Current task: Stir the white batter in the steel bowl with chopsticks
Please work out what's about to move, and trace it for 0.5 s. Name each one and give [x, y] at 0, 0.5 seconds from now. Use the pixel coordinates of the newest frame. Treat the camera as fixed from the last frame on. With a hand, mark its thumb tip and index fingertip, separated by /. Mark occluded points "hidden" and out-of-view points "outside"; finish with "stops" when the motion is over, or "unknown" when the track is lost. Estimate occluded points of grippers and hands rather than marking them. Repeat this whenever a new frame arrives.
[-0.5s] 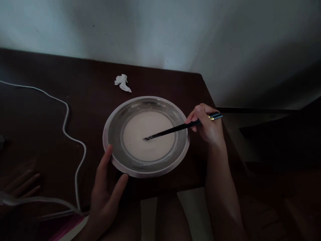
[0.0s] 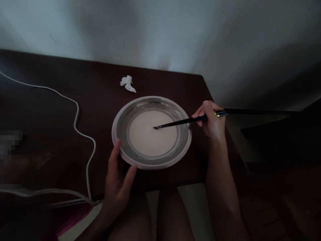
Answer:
black chopsticks with gold bands: [191, 120] [182, 127]
left hand: [134, 164]/[118, 141] [196, 214]/[217, 204]

